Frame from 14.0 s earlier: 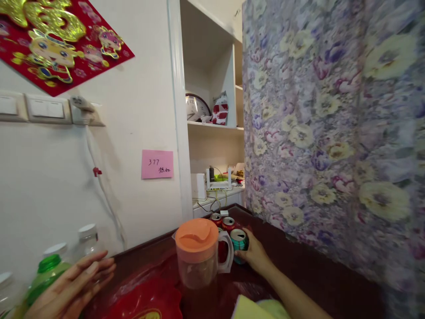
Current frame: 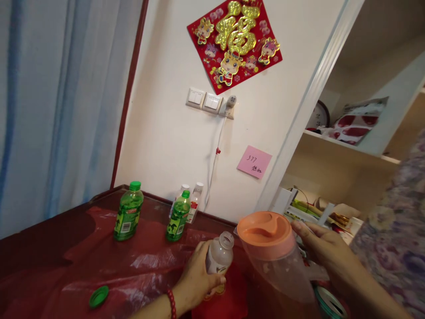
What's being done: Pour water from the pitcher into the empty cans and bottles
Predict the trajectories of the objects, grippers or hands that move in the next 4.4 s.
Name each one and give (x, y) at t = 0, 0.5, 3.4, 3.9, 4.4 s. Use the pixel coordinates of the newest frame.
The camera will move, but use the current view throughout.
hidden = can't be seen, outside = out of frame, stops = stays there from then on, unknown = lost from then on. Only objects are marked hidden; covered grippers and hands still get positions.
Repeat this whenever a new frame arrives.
clear pitcher with orange lid: (276, 266) hidden hidden hidden (296, 260)

